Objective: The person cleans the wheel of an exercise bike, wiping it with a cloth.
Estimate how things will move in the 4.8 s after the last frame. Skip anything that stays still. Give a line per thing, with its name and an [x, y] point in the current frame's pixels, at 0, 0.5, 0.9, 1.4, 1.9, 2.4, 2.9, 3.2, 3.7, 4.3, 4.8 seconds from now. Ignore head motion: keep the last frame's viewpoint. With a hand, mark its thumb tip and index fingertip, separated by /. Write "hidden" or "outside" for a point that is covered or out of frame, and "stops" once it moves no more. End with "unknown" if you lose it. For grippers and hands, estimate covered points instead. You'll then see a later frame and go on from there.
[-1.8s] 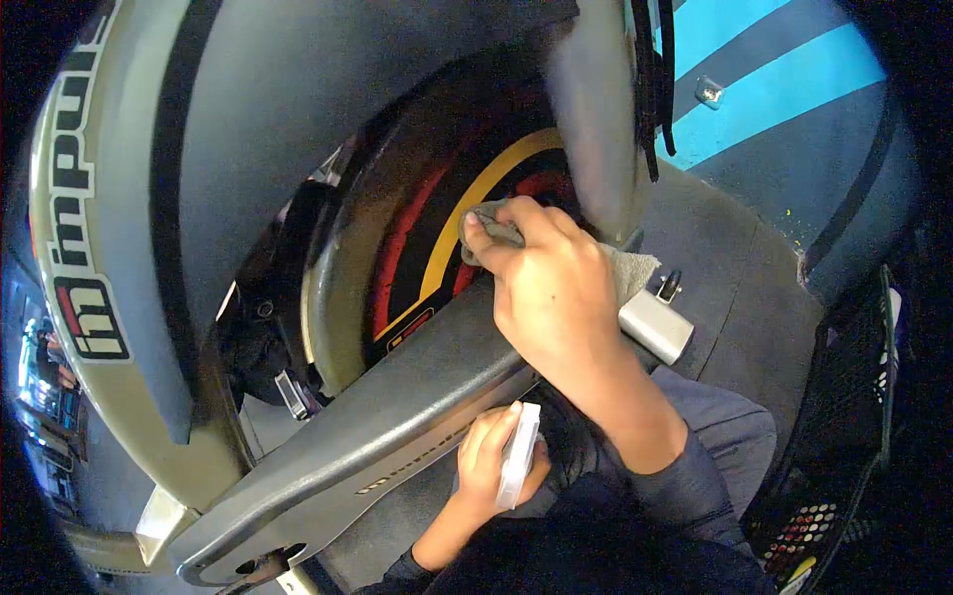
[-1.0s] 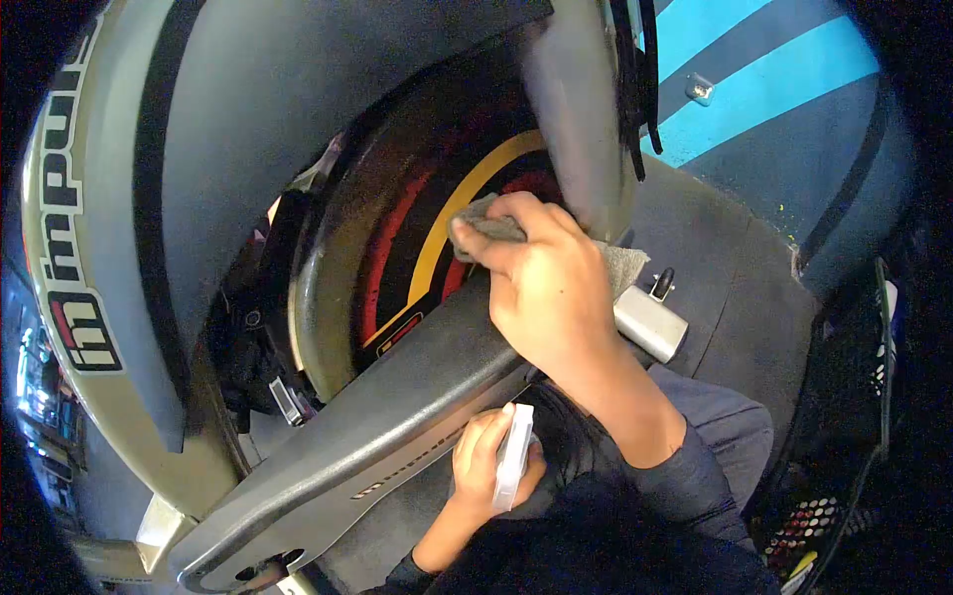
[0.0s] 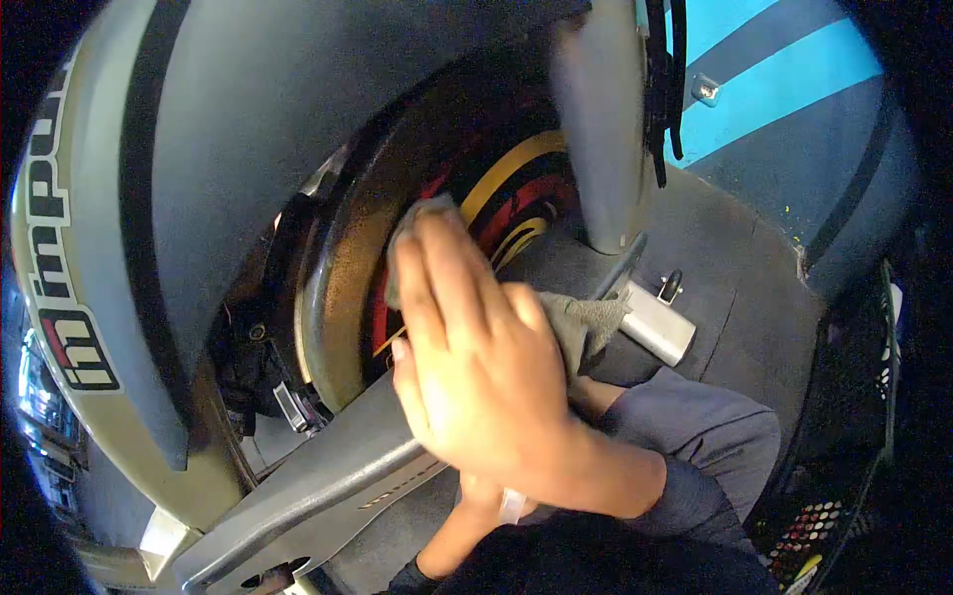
grey cloth: [573, 320] [513, 155] [543, 325] [510, 162] [432, 266] [575, 320] [622, 278] [601, 291] [592, 307] [606, 303] [608, 299]
clear spray bottle with white nozzle: [514, 506] [522, 474] [511, 500] [523, 473] [519, 480] [512, 498] [524, 470] [521, 481] [520, 487] [522, 477] [521, 477]
right hand: [405, 348]/[416, 252] [490, 165]/[536, 107] [385, 321]/[426, 196] [493, 184]/[550, 114] [445, 301]/[480, 200] [424, 341]/[446, 225] [491, 256]/[519, 162] [465, 293]/[484, 208] [469, 282]/[486, 209] [479, 257]/[501, 185] [485, 269]/[499, 199]

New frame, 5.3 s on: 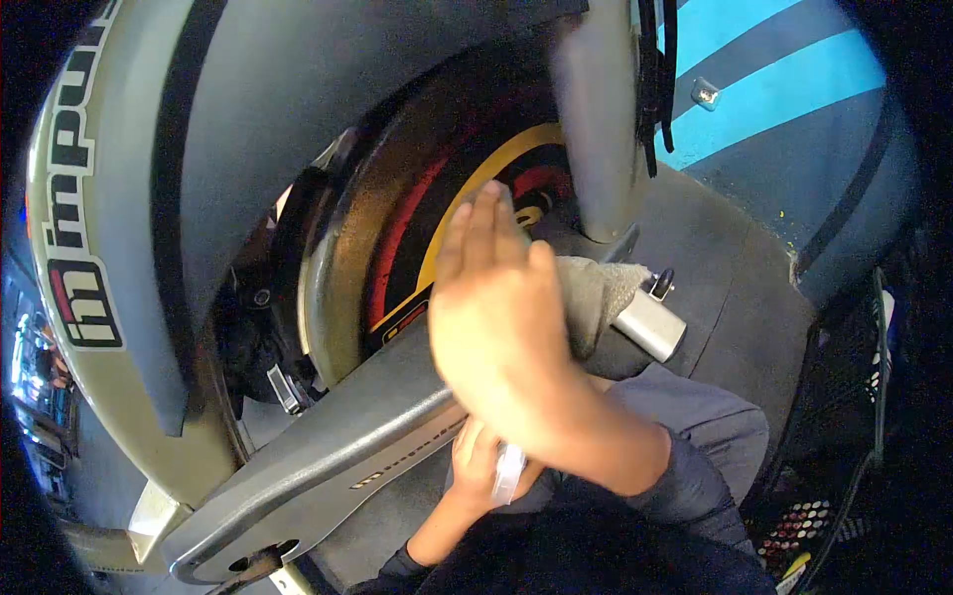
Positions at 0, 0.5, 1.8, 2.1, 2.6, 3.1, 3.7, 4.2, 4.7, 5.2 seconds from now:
grey cloth: [590, 295] [591, 296] [575, 310] [603, 297] [642, 379] [690, 390] [676, 406] [683, 427] [673, 424] [677, 436]
clear spray bottle with white nozzle: [509, 473] [508, 474] [504, 485] [511, 453] [512, 449] [550, 435] [577, 444] [632, 484] [624, 480] [616, 486]
left hand: [528, 438]/[511, 408] [539, 446]/[514, 409] [536, 446]/[512, 412] [527, 436]/[508, 401] [531, 437]/[502, 397] [565, 428]/[562, 393] [584, 444]/[603, 416] [629, 492]/[667, 433] [616, 486]/[656, 425] [610, 493]/[655, 438]
right hand: [462, 269]/[478, 202] [455, 275]/[476, 212] [424, 290]/[447, 231] [469, 252]/[496, 197] [671, 355]/[648, 323] [741, 359]/[710, 338] [708, 382]/[688, 352] [699, 399]/[685, 377] [691, 424]/[693, 385] [687, 438]/[697, 419]

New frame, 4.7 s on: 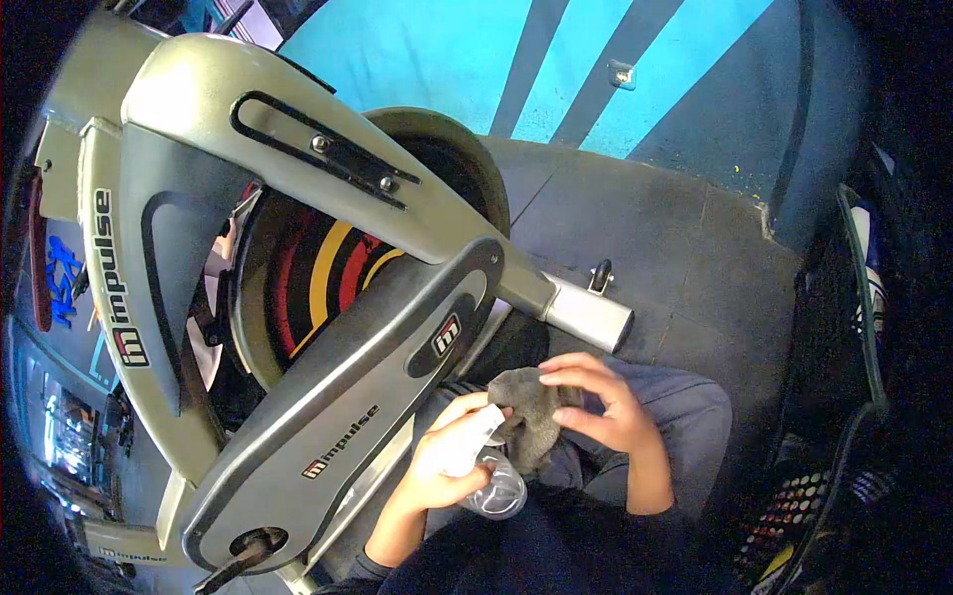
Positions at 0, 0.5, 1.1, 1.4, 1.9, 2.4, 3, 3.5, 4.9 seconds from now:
grey cloth: [532, 409] [544, 421] [544, 418] [523, 449] [564, 463] [515, 425] [567, 376] [559, 358] [290, 308]
clear spray bottle with white nozzle: [482, 461] [475, 466] [479, 483] [462, 479] [468, 494] [448, 456] [386, 424] [398, 433] [410, 474]
left hand: [485, 468]/[503, 410] [477, 474]/[506, 422] [479, 492]/[513, 451] [464, 493]/[497, 448] [470, 506]/[500, 463] [460, 457]/[458, 396] [389, 420]/[332, 356] [413, 435]/[367, 381] [441, 447]/[406, 418]
right hand: [559, 409]/[551, 370] [562, 423]/[576, 404] [554, 417]/[565, 400] [545, 467]/[553, 447] [598, 422]/[553, 415] [527, 449]/[507, 408] [574, 397]/[553, 375] [573, 370]/[553, 353] [305, 319]/[315, 265]

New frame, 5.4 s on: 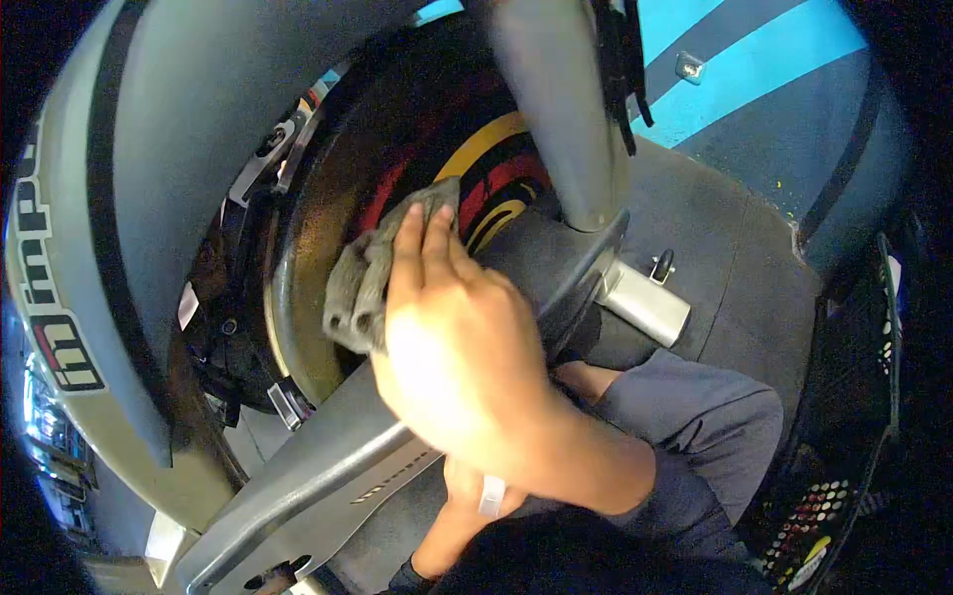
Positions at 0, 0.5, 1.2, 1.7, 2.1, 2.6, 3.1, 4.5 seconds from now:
grey cloth: [378, 271] [359, 292] [373, 268] [438, 199] [450, 190] [375, 260] [463, 197] [447, 170]
clear spray bottle with white nozzle: [491, 495] [493, 489] [494, 481] [505, 460] [503, 462] [490, 492] [504, 462] [506, 459]
left hand: [532, 454]/[494, 419] [533, 455]/[495, 410] [525, 458]/[495, 416] [526, 448]/[482, 398] [520, 455]/[478, 403] [515, 459]/[493, 423] [519, 453]/[477, 402] [521, 452]/[483, 398]
right hand: [405, 302]/[432, 210] [396, 325]/[409, 237] [395, 326]/[436, 230] [456, 236]/[495, 173] [438, 246]/[477, 244] [412, 306]/[447, 195] [449, 238]/[476, 224] [467, 204]/[491, 125]

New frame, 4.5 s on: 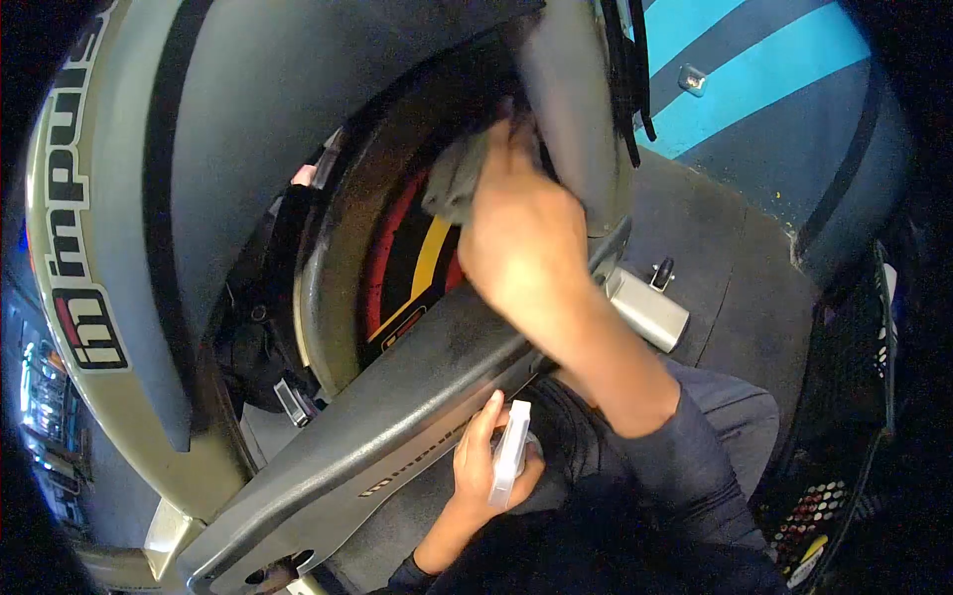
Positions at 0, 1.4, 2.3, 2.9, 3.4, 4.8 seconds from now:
grey cloth: [465, 176] [446, 193] [410, 232] [412, 234] [367, 294] [486, 176]
clear spray bottle with white nozzle: [512, 452] [511, 455] [508, 465] [509, 461] [501, 497] [509, 458]
left hand: [526, 447]/[492, 392] [528, 446]/[493, 398] [528, 448]/[493, 395] [531, 448]/[501, 401] [538, 455]/[512, 412] [525, 452]/[491, 398]
right hand: [483, 208]/[506, 135] [477, 225]/[508, 132] [447, 270]/[456, 152] [450, 271]/[471, 167] [406, 331]/[421, 219] [495, 216]/[538, 143]

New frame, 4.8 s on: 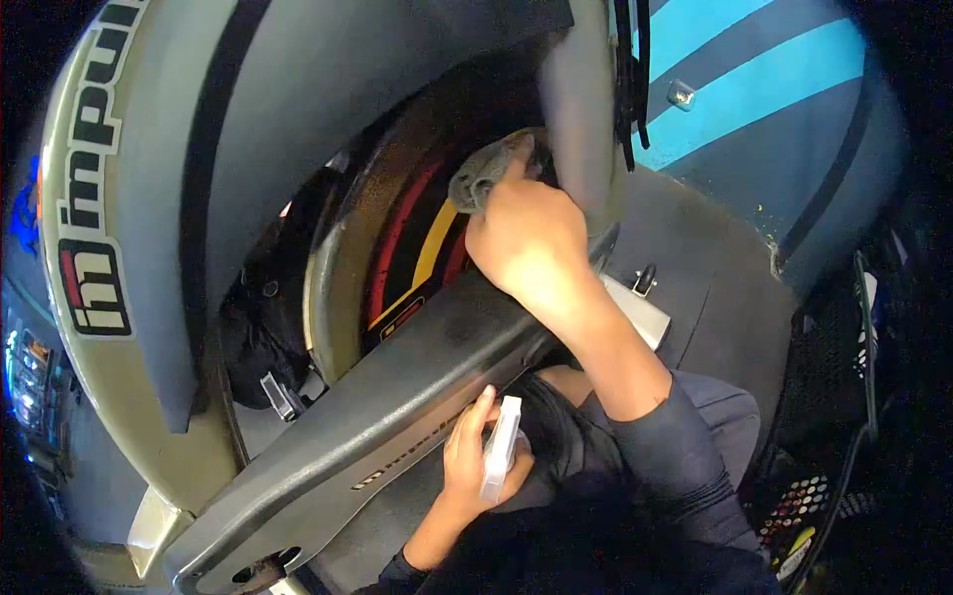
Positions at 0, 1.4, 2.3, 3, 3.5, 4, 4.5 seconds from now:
grey cloth: [488, 174] [498, 275] [462, 273] [474, 235] [435, 299] [397, 321] [469, 233]
clear spray bottle with white nozzle: [503, 448] [490, 462] [498, 456] [500, 455] [502, 454] [490, 481] [502, 452]
left hand: [517, 443]/[487, 387] [509, 451]/[471, 400] [514, 449]/[480, 394] [514, 451]/[483, 393] [521, 447]/[491, 396] [515, 448]/[498, 409] [515, 449]/[484, 394]
right hand: [495, 213]/[539, 146] [541, 298]/[514, 247] [491, 294]/[488, 256] [475, 247]/[513, 235] [449, 322]/[470, 268] [406, 342]/[438, 285] [472, 237]/[516, 247]

